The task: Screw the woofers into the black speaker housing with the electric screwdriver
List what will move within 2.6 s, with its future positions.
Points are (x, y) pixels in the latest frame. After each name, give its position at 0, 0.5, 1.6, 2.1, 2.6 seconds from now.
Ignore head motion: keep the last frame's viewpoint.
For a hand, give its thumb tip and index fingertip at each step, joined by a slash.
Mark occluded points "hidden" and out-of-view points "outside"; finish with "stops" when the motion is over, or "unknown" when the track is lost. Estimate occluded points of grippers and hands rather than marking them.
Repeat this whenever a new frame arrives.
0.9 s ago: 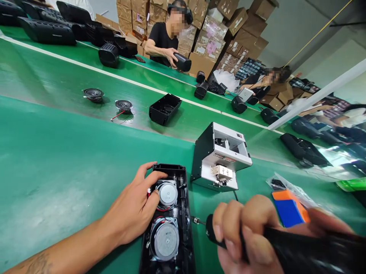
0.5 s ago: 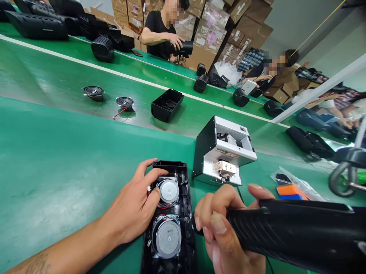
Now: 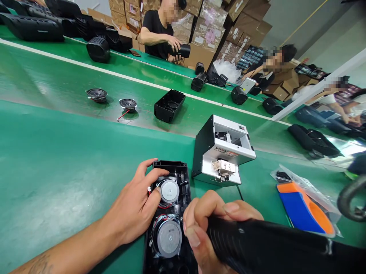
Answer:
black electric screwdriver: (277, 248) (303, 253) (344, 271) (306, 273) outside
right hand: (192, 224)/(226, 216) (178, 209)/(202, 193) (293, 232)/(365, 267) unknown

